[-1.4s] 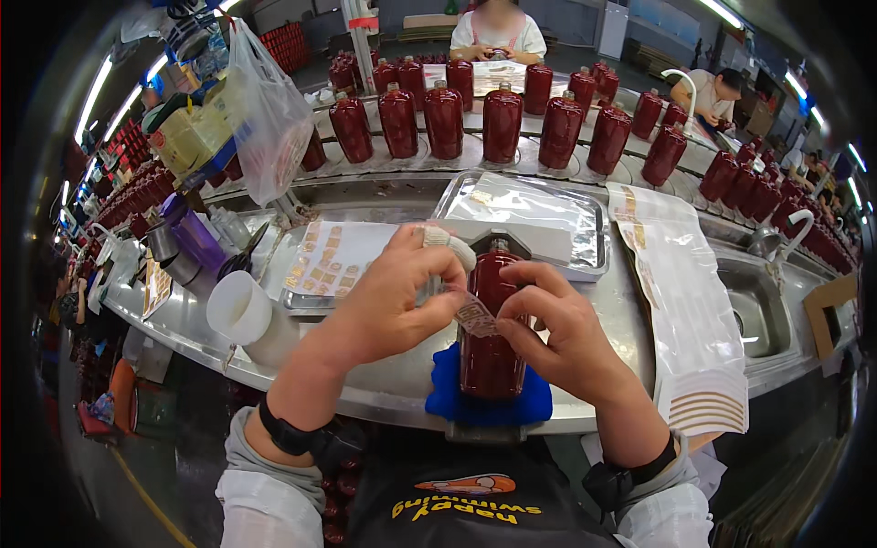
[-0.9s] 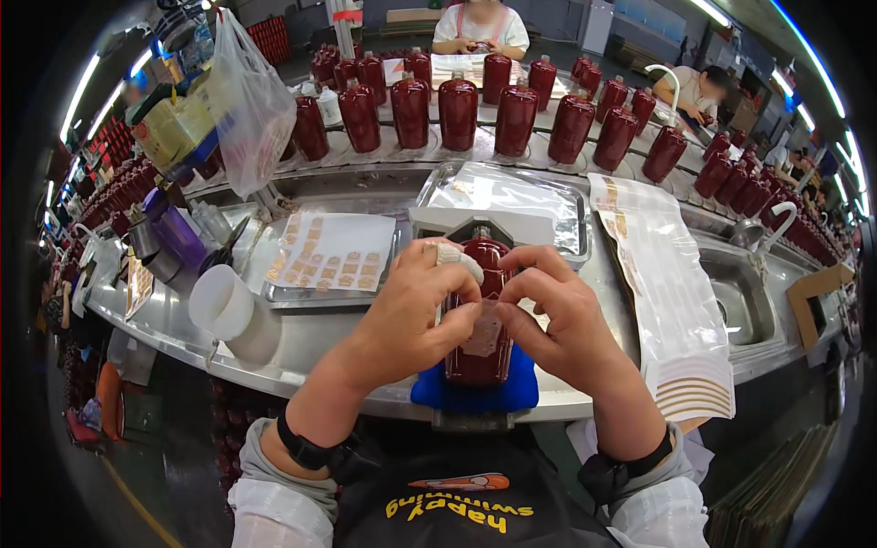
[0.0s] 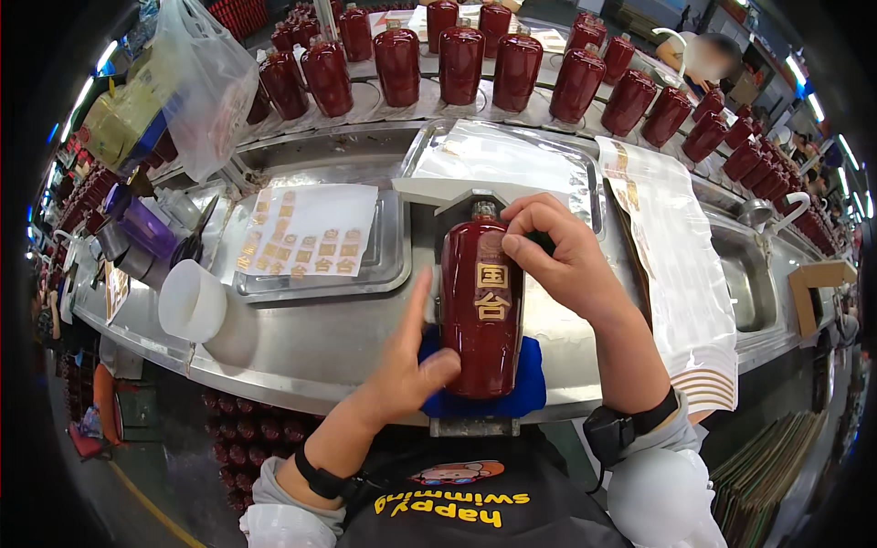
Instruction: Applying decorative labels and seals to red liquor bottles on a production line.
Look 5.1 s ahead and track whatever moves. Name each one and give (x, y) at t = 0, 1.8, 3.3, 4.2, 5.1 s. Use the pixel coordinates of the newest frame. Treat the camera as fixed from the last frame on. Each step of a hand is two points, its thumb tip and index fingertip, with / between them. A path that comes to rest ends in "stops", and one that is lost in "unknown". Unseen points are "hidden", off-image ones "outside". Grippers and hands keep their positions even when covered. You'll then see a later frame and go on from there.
gold Chinese-character decal: (492, 277) (479, 272) (478, 273) (467, 257) (467, 257)
green squeegee card: (540, 242) hidden (520, 244) (541, 276) (545, 312)
left hand: (466, 359)/(425, 272) (465, 290)/(435, 240) (465, 231)/(460, 219) (465, 243)/(465, 201) (465, 307)/(465, 248)
right hand: (507, 243)/(516, 243) (519, 263)/(522, 228) (489, 241)/(494, 226) (542, 253)/(551, 246) (542, 293)/(541, 289)

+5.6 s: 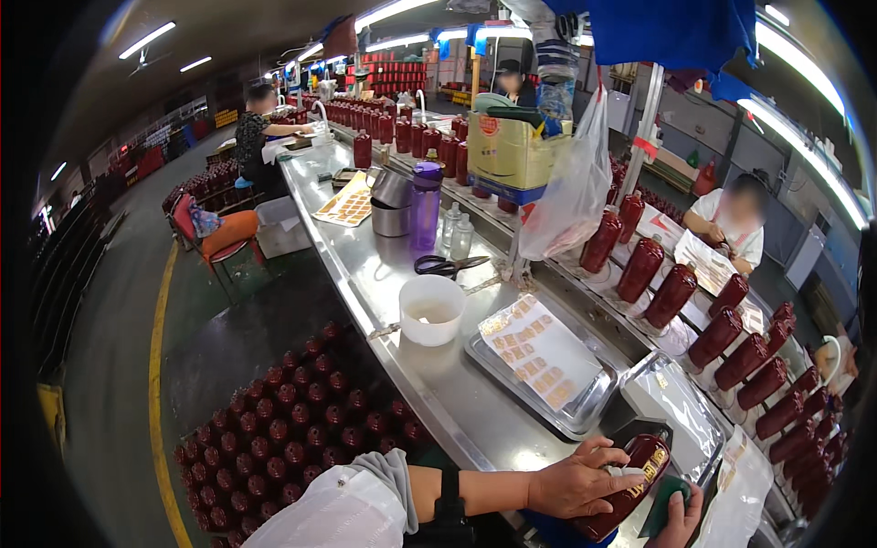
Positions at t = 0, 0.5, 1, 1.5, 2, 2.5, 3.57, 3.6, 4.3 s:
green squeegee card: (666, 504) (672, 472) (652, 458) (636, 460) (637, 463) (632, 420) (590, 388) (587, 387) (541, 364)
left hand: (610, 509)/(641, 476) (608, 508)/(640, 476) (595, 496)/(625, 468) (620, 456)/(638, 434) (629, 451)/(649, 427) (583, 468)/(604, 442) (567, 369)/(590, 356) (564, 368)/(587, 357) (483, 371)/(504, 345)
right hand: (675, 493)/(679, 479) (679, 457)/(679, 450) (658, 448)/(661, 441) (651, 447)/(645, 447) (649, 451)/(645, 452) (631, 445)/(641, 429) (603, 377)/(600, 381) (601, 375)/(598, 380) (536, 366)/(546, 348)

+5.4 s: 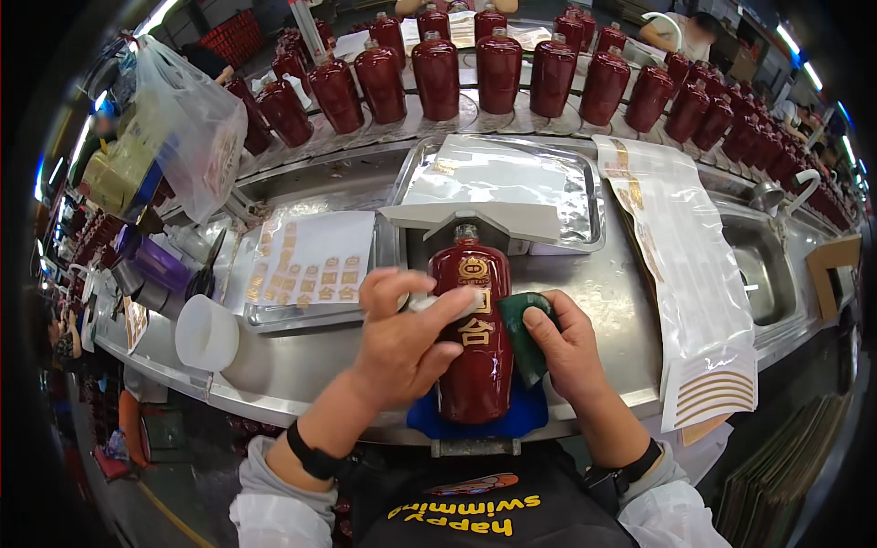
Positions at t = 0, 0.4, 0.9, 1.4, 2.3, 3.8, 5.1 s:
green squeegee card: (523, 333) (469, 329) hidden hidden hidden hidden (537, 271)
ornate gold band decal with green seal: hidden hidden (633, 240) (633, 240) (625, 220) (688, 203) (490, 253)
left hand: (461, 344)/(460, 294) (430, 324)/(428, 278) (395, 382)/(372, 310) (394, 387)/(369, 320) (406, 399)/(375, 330) (407, 385)/(386, 319) (469, 216)/(466, 211)
right hand: (527, 311)/(522, 312) (494, 356)/(493, 337) (714, 333)/(696, 314) (660, 255)/(631, 238) (630, 205)/(603, 196) (696, 181)/(703, 178) (482, 285)/(482, 253)

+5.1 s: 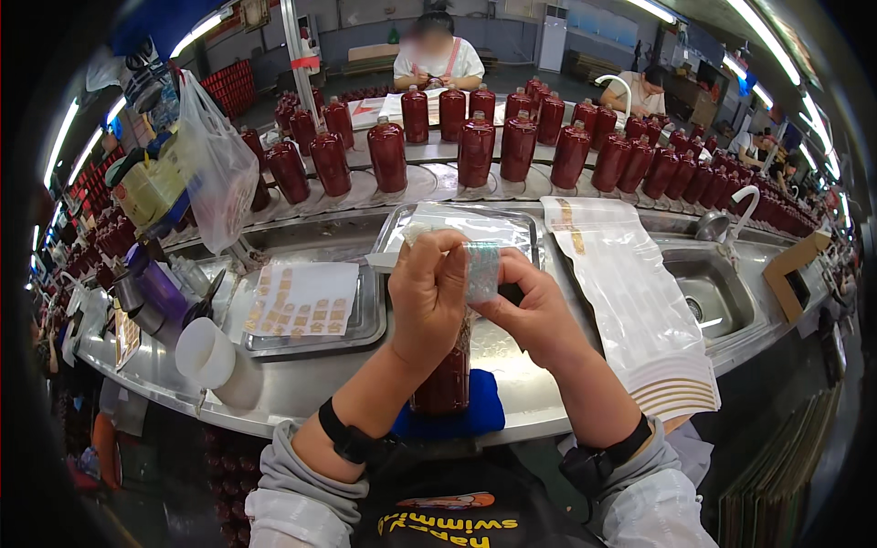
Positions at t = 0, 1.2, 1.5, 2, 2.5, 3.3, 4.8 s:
green squeegee card: (510, 293) (501, 337) (506, 334) (493, 328) (491, 322) (461, 321) hidden
ornate gold band decal with green seal: (480, 271) (468, 285) (450, 288) (443, 287) (439, 289) (423, 284) (403, 282)
left hand: (465, 251)/(462, 249) (453, 256)/(455, 255) (431, 248)/(441, 249) (425, 242)/(436, 241) (418, 246)/(427, 245) (398, 244)/(408, 243) (396, 265)/(392, 269)
right hand: (471, 304)/(471, 283) (464, 306)/(464, 303) (480, 317)/(483, 304) (465, 324)/(456, 300) (461, 325)/(461, 307) (436, 309)/(435, 307) (422, 279)/(432, 240)

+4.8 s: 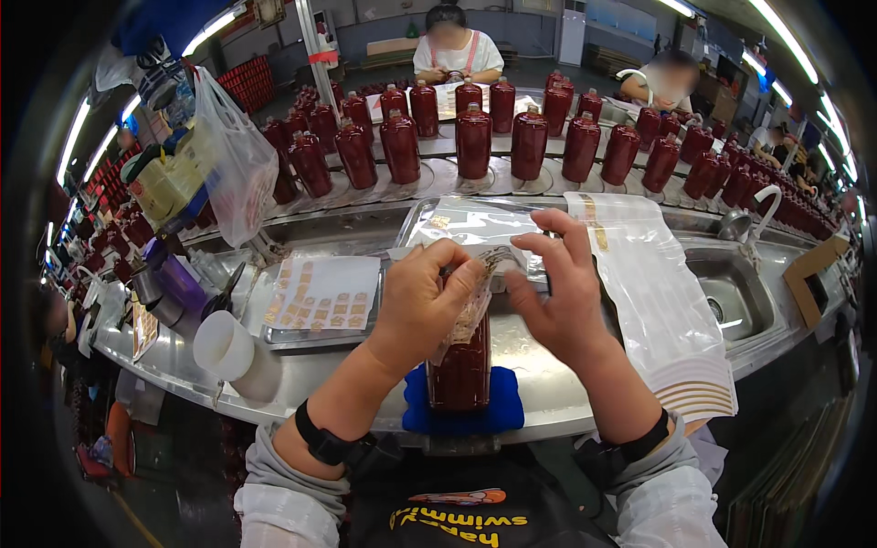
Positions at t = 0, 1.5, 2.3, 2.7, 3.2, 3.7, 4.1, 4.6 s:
green squeegee card: hidden hidden hidden (569, 197) (515, 302) (484, 320) (479, 311) (467, 281)
ornate gold band decal with green seal: (480, 285) (639, 272) (576, 237) (507, 243) (469, 252) (465, 262) (448, 263) (427, 263)
left hand: (474, 266)/(466, 270) (432, 262)/(428, 275) (481, 268)/(486, 250) (495, 264)/(493, 263) (457, 248)/(476, 243) (447, 256)/(460, 239) (428, 251)/(442, 240) (397, 261)/(422, 248)
right hand: (504, 282)/(521, 240) (653, 274)/(659, 272) (599, 197)/(615, 195) (527, 209)/(549, 207) (502, 257)/(485, 264) (466, 280)/(463, 276) (463, 274)/(460, 272) (473, 229)/(437, 240)

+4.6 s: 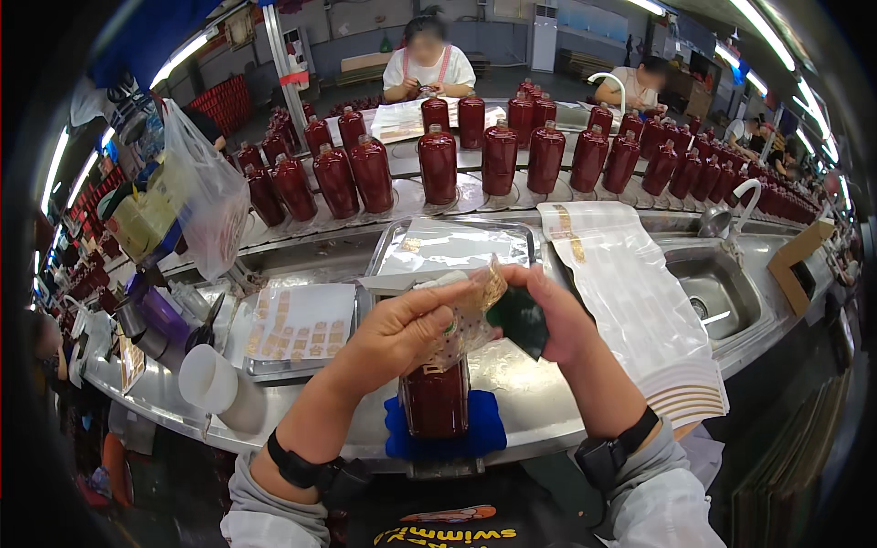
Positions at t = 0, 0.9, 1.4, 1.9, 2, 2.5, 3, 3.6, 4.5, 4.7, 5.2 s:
green squeegee card: (519, 321) hidden hidden hidden (408, 219) (457, 378) (467, 367) (464, 369) (441, 366) (426, 367) (425, 367)
ornate gold band decal with green seal: (476, 304) (571, 261) (600, 264) (398, 280) (361, 294) (371, 388) (381, 371) stops
left hand: (447, 307)/(469, 287) (383, 280)/(385, 293) (322, 313)/(330, 324) (367, 297)/(375, 246) (360, 313)/(373, 276) (347, 387)/(349, 394) (350, 363)/(349, 371) (352, 365)/(348, 373) (352, 366)/(348, 373) (354, 365)/(348, 372) (356, 375)/(348, 339)
right hand: (526, 263)/(479, 275) (602, 243)/(609, 247) (618, 243)/(622, 240) (418, 229)/(436, 221) (375, 250)/(395, 244) (433, 379)/(443, 381) (442, 367)/(451, 370) (440, 368)/(448, 371) (422, 363)/(433, 360) (396, 371)/(415, 369) (393, 374)/(415, 368)

